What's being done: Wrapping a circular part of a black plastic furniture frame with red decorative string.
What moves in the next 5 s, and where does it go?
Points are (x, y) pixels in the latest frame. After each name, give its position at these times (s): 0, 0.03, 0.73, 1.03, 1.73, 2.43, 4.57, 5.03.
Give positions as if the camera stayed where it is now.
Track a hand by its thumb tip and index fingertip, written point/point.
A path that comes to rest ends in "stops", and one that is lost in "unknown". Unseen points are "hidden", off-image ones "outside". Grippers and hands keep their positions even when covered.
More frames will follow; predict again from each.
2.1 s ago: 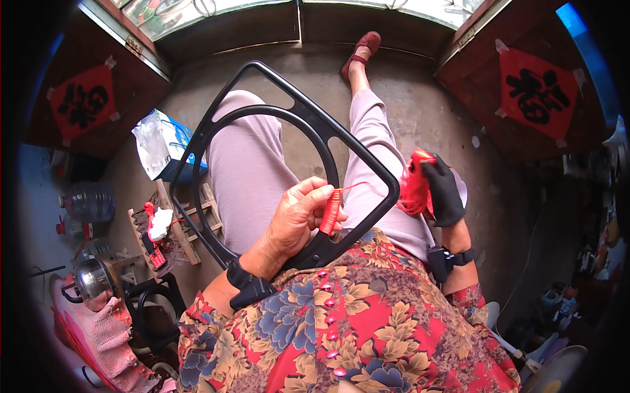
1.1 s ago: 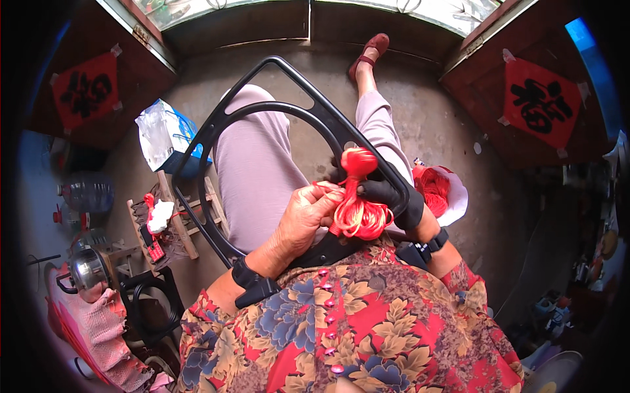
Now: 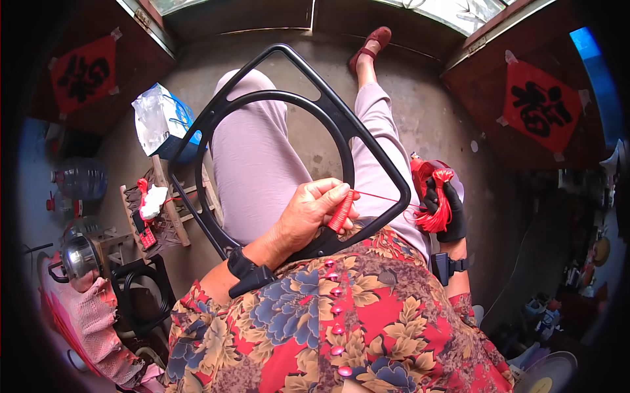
black plastic furniture frame: (283, 165) (284, 165) (281, 157) (274, 152) (301, 159) (292, 162) (284, 151) (290, 156)
bundle of red string: (435, 201) (435, 202) (426, 194) (440, 190) (314, 148) (366, 197) (360, 188) (372, 189)
left hand: (342, 184)/(355, 193) (342, 185)/(355, 193) (335, 177)/(341, 180) (332, 174)/(337, 183) (359, 192)/(367, 201) (346, 191)/(356, 190) (339, 186)/(351, 184) (348, 185)/(358, 187)
right hand: (449, 185)/(431, 181) (448, 184)/(431, 180) (443, 172)/(432, 164) (460, 168)/(447, 164) (379, 148)/(352, 146) (585, 317)/(607, 217) (539, 108)/(518, 61) (564, 177)/(527, 132)

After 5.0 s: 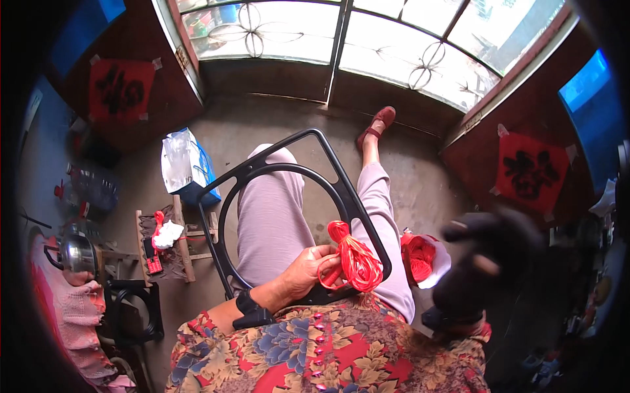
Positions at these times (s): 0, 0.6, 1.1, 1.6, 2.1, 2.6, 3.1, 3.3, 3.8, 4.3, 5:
black plastic furniture frame: (291, 226) (280, 232) (279, 229) (282, 228) (283, 226) (282, 225) (280, 224) (280, 224) (278, 223) (294, 225) (291, 224)
bundle of red string: (356, 257) (354, 257) (352, 255) (354, 257) (352, 258) (353, 265) (388, 238) (426, 265) (455, 235) (313, 224) (344, 267)
left hand: (336, 253)/(345, 255) (339, 256)/(345, 256) (335, 252)/(343, 254) (335, 256)/(343, 254) (334, 255)/(341, 255) (333, 254)/(337, 259) (327, 249)/(332, 255) (328, 247)/(333, 252) (325, 245)/(327, 249) (335, 257)/(342, 264) (330, 258)/(340, 254)
right hand: (491, 243)/(466, 212) (565, 325)/(583, 277) (546, 319)/(561, 266) (558, 352)/(588, 306) (379, 220)/(370, 204) (351, 255)/(356, 225) (410, 223)/(392, 216) (444, 242)/(425, 237) (477, 233)/(466, 228) (352, 248)/(342, 233) (350, 250)/(335, 220)

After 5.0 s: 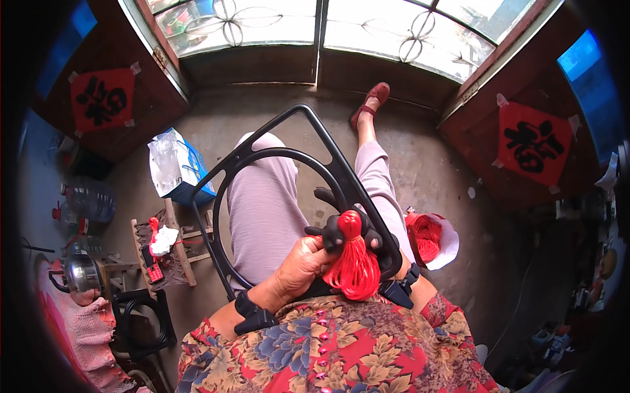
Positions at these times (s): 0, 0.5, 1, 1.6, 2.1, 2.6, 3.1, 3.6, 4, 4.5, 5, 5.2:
black plastic furniture frame: (291, 214) (277, 215) (281, 213) (278, 214) (278, 215) (281, 214) (288, 214) (285, 214) (284, 216) (279, 216) (292, 217) (289, 215)
bundle of red string: (352, 258) (351, 247) (367, 226) (420, 230) (447, 229) (442, 224) (327, 243) (360, 244) (375, 251) (456, 254) (330, 192) (346, 247)
left hand: (337, 248)/(347, 243) (328, 237)/(333, 239) (329, 238)/(332, 240) (331, 236)/(341, 230) (334, 237)/(341, 235) (330, 232)/(335, 239) (333, 246)/(343, 244) (337, 239)/(342, 242) (335, 235)/(339, 243) (330, 229)/(336, 234) (341, 242)/(343, 244) (339, 247)/(346, 246)
right hand: (358, 239)/(340, 207) (394, 235)/(380, 222) (398, 240)/(390, 226) (427, 232)/(428, 225) (469, 231)/(463, 227) (440, 218)/(442, 214) (359, 242)/(346, 221) (359, 237)/(348, 212) (404, 234)/(381, 235) (468, 239)/(455, 232) (369, 196)/(368, 184) (361, 209)/(339, 204)

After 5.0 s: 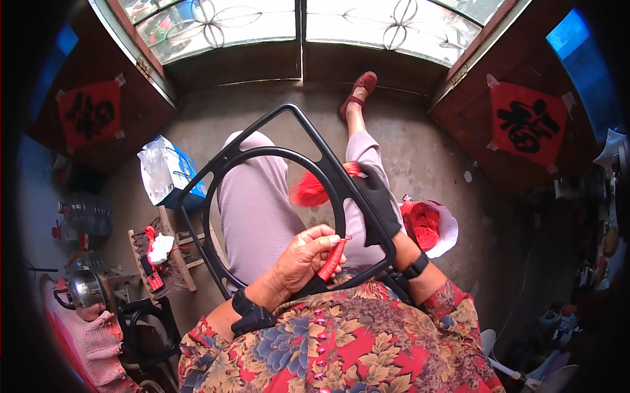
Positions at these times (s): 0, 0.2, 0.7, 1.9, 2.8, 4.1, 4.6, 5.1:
bundle of red string: (320, 186) (340, 242) (381, 254) (356, 230) (414, 230) (419, 246) (305, 192) (350, 222)
right hand: (360, 187)/(358, 175) (352, 201)/(330, 197) (379, 235)/(369, 226) (357, 183)/(310, 184) (417, 212)/(417, 204) (426, 220)/(416, 218) (349, 199)/(344, 187) (354, 227)/(342, 205)

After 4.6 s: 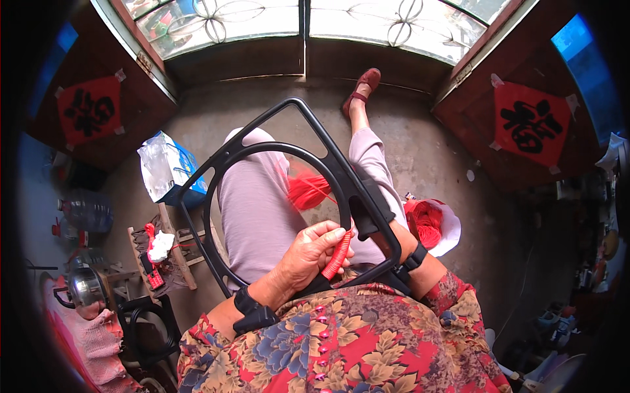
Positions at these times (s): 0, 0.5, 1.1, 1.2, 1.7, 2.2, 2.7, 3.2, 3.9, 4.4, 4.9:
bundle of red string: (310, 190) (356, 221) (428, 225) (427, 229) (416, 252) (432, 228) (322, 193) (354, 247) (443, 241) (394, 188) (374, 244)
left hand: (338, 230)/(346, 234) (336, 225)/(342, 228) (341, 229)/(354, 239) (339, 234)/(352, 246) (341, 231)/(356, 236) (332, 233)/(338, 236) (339, 245)/(348, 251) (336, 244)/(343, 250) (327, 236)/(334, 240) (334, 239)/(337, 243) (336, 246)/(344, 246)
right hand: (355, 198)/(350, 185) (360, 227)/(348, 204) (455, 211)/(441, 212) (461, 206)/(444, 207) (440, 225)/(424, 230) (453, 206)/(444, 203) (355, 178)/(351, 170) (353, 229)/(334, 210) (460, 219)/(445, 220) (394, 191)/(402, 175) (355, 223)/(333, 211)

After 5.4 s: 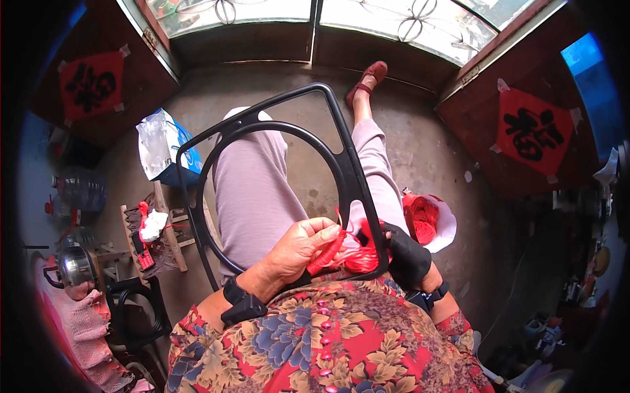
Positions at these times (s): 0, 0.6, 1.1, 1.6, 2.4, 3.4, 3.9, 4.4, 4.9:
bundle of red string: (356, 251) (439, 238) (311, 197) (357, 247) (414, 225) (351, 240) (356, 231) (435, 245) (334, 174)
left hand: (332, 226)/(339, 232) (328, 218)/(334, 222) (335, 228)/(344, 232) (334, 224)/(340, 229) (332, 220)/(336, 222) (330, 220)/(339, 225) (330, 221)/(337, 226) (328, 214)/(334, 220) (335, 218)/(341, 222)
right hand: (380, 246)/(366, 235) (452, 212)/(440, 210) (349, 191)/(340, 173) (358, 241)/(351, 223) (419, 214)/(419, 203) (367, 253)/(357, 230) (363, 226)/(350, 209) (451, 229)/(438, 222) (365, 168)/(365, 157)

